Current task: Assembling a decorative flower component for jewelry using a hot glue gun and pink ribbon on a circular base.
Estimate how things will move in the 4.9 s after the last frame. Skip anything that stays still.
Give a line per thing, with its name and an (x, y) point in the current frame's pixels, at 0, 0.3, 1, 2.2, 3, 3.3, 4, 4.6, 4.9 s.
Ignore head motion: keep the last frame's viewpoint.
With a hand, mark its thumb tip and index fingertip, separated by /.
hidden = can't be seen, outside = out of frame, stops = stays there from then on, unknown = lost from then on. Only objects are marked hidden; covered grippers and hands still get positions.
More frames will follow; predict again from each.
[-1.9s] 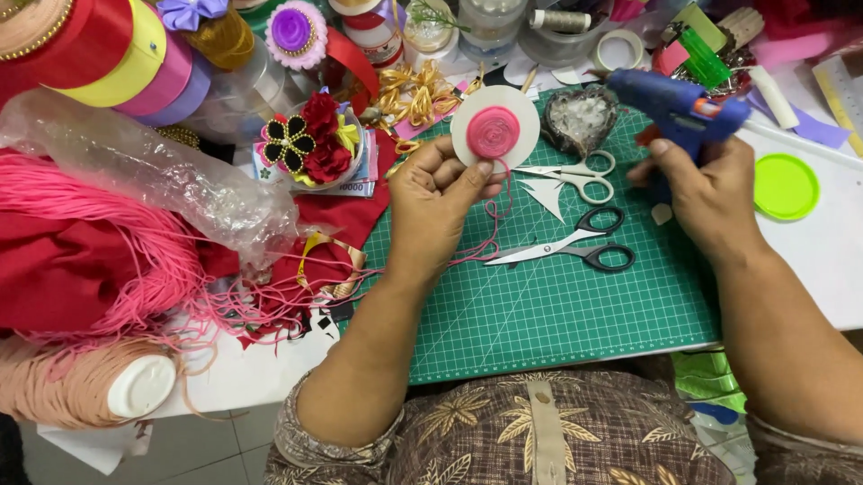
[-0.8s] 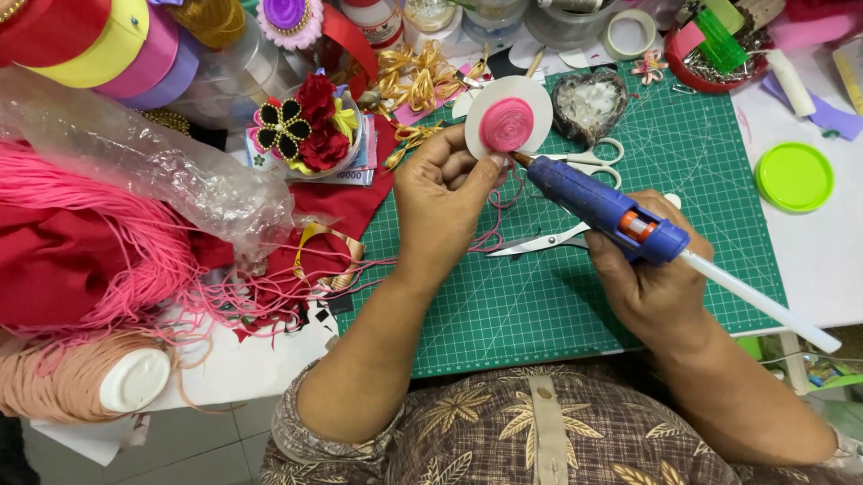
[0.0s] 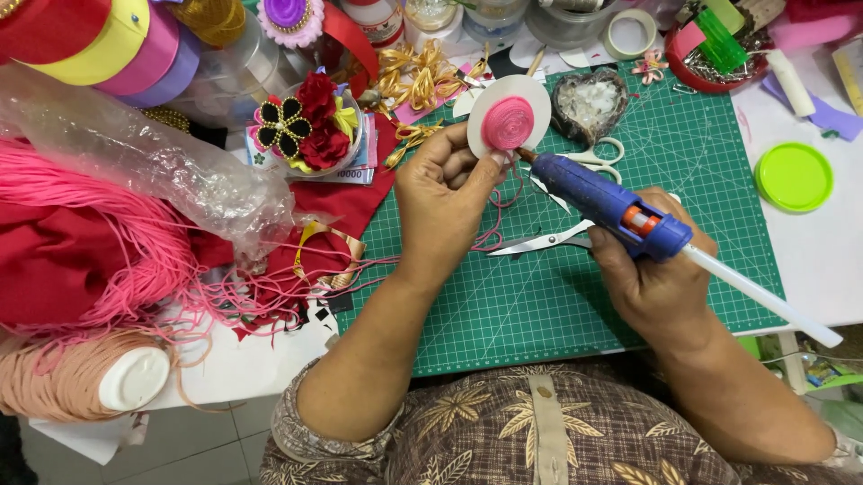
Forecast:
blue hot glue gun: (607, 206) (614, 202) (630, 191) (633, 192) (644, 180) (642, 180) (634, 190) (678, 102) (662, 112)
white disc with large pink coil: (508, 121) (509, 121) (512, 124) (515, 126) (526, 133) (528, 136) (514, 124) (493, 114) (491, 111)
left hand: (504, 155)/(494, 128) (503, 156)/(495, 128) (508, 157)/(499, 136) (506, 158)/(500, 136) (515, 164)/(510, 139) (516, 163)/(512, 138) (506, 157)/(499, 135) (488, 148)/(479, 129) (487, 146)/(479, 127)
right hand: (597, 229)/(618, 225) (604, 224)/(626, 228) (619, 217)/(645, 221) (623, 219)/(650, 213) (630, 205)/(657, 209) (628, 206)/(657, 211) (622, 215)/(653, 229) (670, 127)/(666, 136) (653, 142)/(662, 142)

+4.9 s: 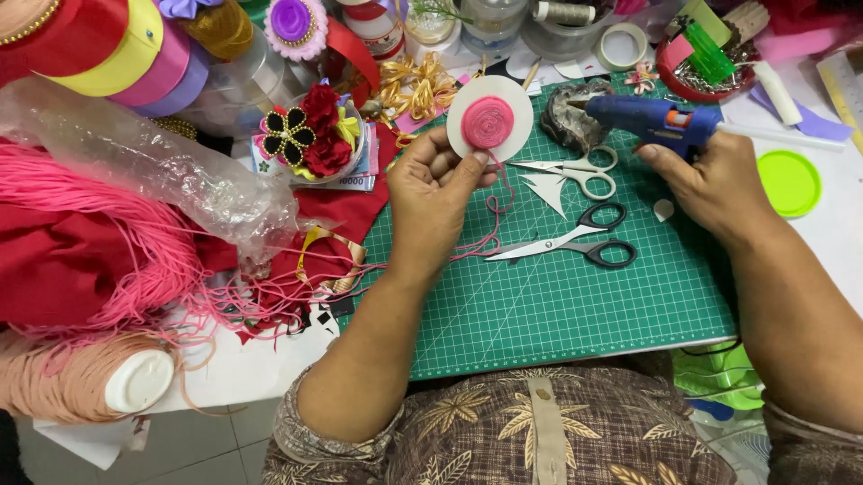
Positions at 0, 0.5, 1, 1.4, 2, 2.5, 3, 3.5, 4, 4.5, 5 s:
white disc with large pink coil: (488, 120) (484, 120) (487, 123) (510, 140) (536, 132) (521, 128) (528, 134) (529, 142) (525, 146) (526, 147) (533, 151)
pink cord strand: (495, 216) (495, 216) (529, 161) (536, 168) (540, 168) (529, 169) (519, 169) (514, 175) (520, 177) (531, 180) (531, 184)
left hand: (484, 154)/(476, 136) (480, 152)/(472, 133) (478, 152)/(464, 122) (496, 166)/(478, 128) (512, 161)/(494, 125) (506, 162)/(490, 136) (507, 165)/(489, 135) (506, 167)/(491, 138) (504, 168)/(490, 133) (501, 167)/(490, 133) (502, 162)/(509, 151)
right hand: (646, 150)/(655, 150) (532, 231)/(546, 179) (548, 160)/(554, 154) (552, 165)/(559, 157) (550, 165)/(552, 177) (541, 170)/(559, 167) (531, 181)/(519, 175) (535, 190)/(514, 179) (554, 184)/(528, 178) (573, 179)/(531, 172) (568, 187)/(529, 181)

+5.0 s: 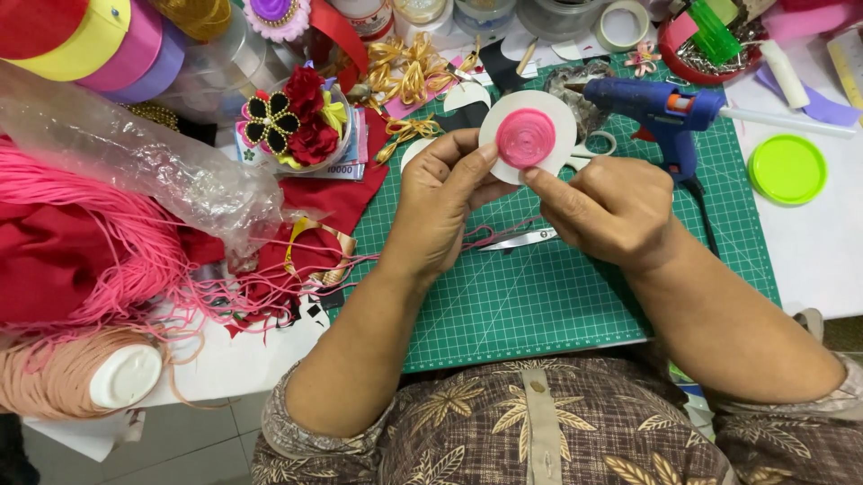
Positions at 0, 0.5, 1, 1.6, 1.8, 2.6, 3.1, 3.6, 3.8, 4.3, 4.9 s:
white disc with large pink coil: (526, 136) (533, 133) (522, 136) (524, 146) (525, 149) (527, 151) (525, 161) (527, 164) (526, 167) (538, 151) (535, 155)
pink cord strand: (522, 171) (521, 173) (525, 174) (525, 179) (525, 183) (528, 189) (527, 196) (534, 198) (533, 199) (530, 185) (524, 190)
left hand: (494, 148)/(502, 136) (519, 166)/(512, 128) (506, 169)/(500, 131) (509, 172)/(505, 130) (509, 172)/(509, 134) (515, 183)/(515, 148) (515, 192)/(518, 155) (515, 197)/(519, 161) (512, 199)/(518, 162) (528, 185)/(528, 151) (523, 188)/(524, 151)
right hand: (562, 174)/(522, 168) (556, 178)/(521, 170) (561, 175)/(524, 172) (562, 179)/(527, 175) (557, 185)/(524, 182) (556, 186)/(526, 186) (558, 190)/(522, 196) (571, 198)/(531, 203) (571, 195)/(530, 201) (554, 187)/(531, 186) (553, 191)/(527, 193)

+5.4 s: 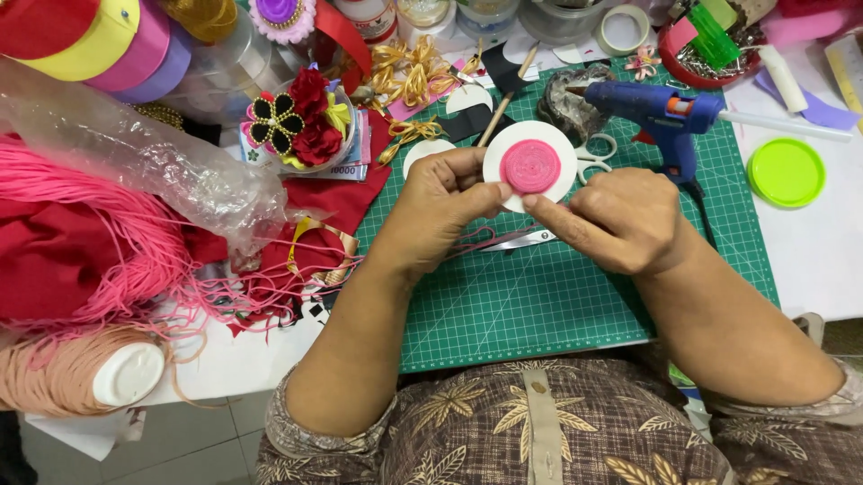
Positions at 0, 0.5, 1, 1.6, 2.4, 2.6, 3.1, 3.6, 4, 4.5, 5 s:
blue hot glue gun: (654, 108) (654, 108) (654, 108) (654, 108) (714, 188) (658, 225) (610, 221) (601, 219) (600, 217) (611, 216) (602, 218)
white disc with large pink coil: (530, 166) (540, 153) (520, 128) (514, 121) stops
pink cord strand: (522, 198) (527, 185) (533, 171) (488, 214) stops
left hand: (516, 194)/(518, 164) (515, 174)/(521, 150) (503, 160)/(503, 137) (494, 154)/(495, 130) (484, 150)/(490, 139) (487, 150)/(490, 144) (492, 153)/(495, 150) stops
right hand: (553, 193)/(521, 193) (556, 192)/(534, 188) (558, 183)/(545, 179) (667, 174)/(717, 127) (687, 216)/(710, 183) (643, 250)/(663, 219) (606, 245)/(616, 231) (595, 244)/(612, 226) (594, 242)/(614, 227) (604, 238)/(621, 225) (597, 244)/(615, 230)

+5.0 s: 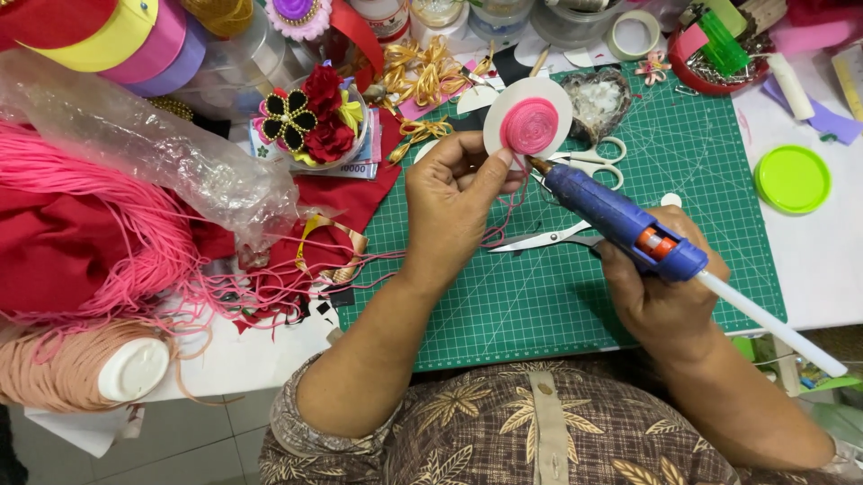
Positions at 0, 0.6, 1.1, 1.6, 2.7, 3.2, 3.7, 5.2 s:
blue hot glue gun: (620, 220) (638, 214) (657, 202) (667, 194) (658, 194) (664, 212) (675, 119) (658, 119)
white disc with large pink coil: (529, 124) (526, 123) (532, 127) (540, 133) (549, 143) (551, 143) (525, 123) (521, 124)
pink cord strand: (510, 213) (510, 213) (510, 213) (510, 213) (510, 213) (510, 213) (510, 213) (553, 162)
left hand: (509, 152)/(509, 149) (506, 152)/(505, 147) (510, 154)/(512, 144) (516, 159)/(517, 149) (526, 166)/(533, 159) (527, 167)/(534, 162) (503, 150)/(506, 142) (499, 149)/(501, 138)
right hand: (609, 246)/(627, 232) (627, 236)/(644, 229) (643, 229)/(666, 219) (649, 222)/(678, 214) (640, 222)/(668, 213) (646, 235)/(666, 225) (664, 145)/(671, 145) (555, 165)/(561, 160)

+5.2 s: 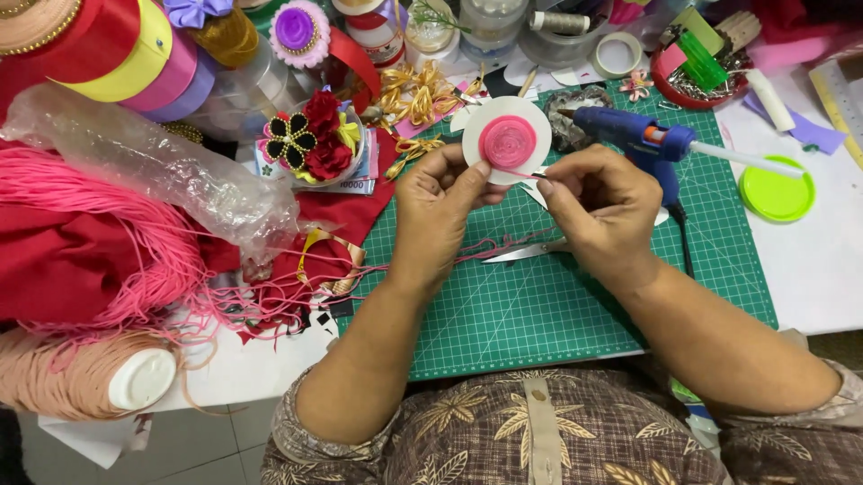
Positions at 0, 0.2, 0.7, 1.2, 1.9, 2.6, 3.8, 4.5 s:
white disc with large pink coil: (507, 140) (511, 144) (530, 143) (536, 136) (533, 148) (530, 153) stops
left hand: (487, 164)/(489, 153) (492, 168)/(493, 155) (510, 176)/(504, 148) (517, 178)/(517, 159) (515, 177)/(507, 153) (513, 178)/(507, 155) (526, 188)/(520, 161) (525, 194)/(520, 166)
right hand: (540, 178)/(545, 173) (546, 172)/(562, 156) (547, 174)/(546, 182) (538, 169)/(542, 182) (528, 181)/(539, 190) (527, 189)/(539, 194) (537, 187)/(544, 198) (543, 182)/(545, 193)

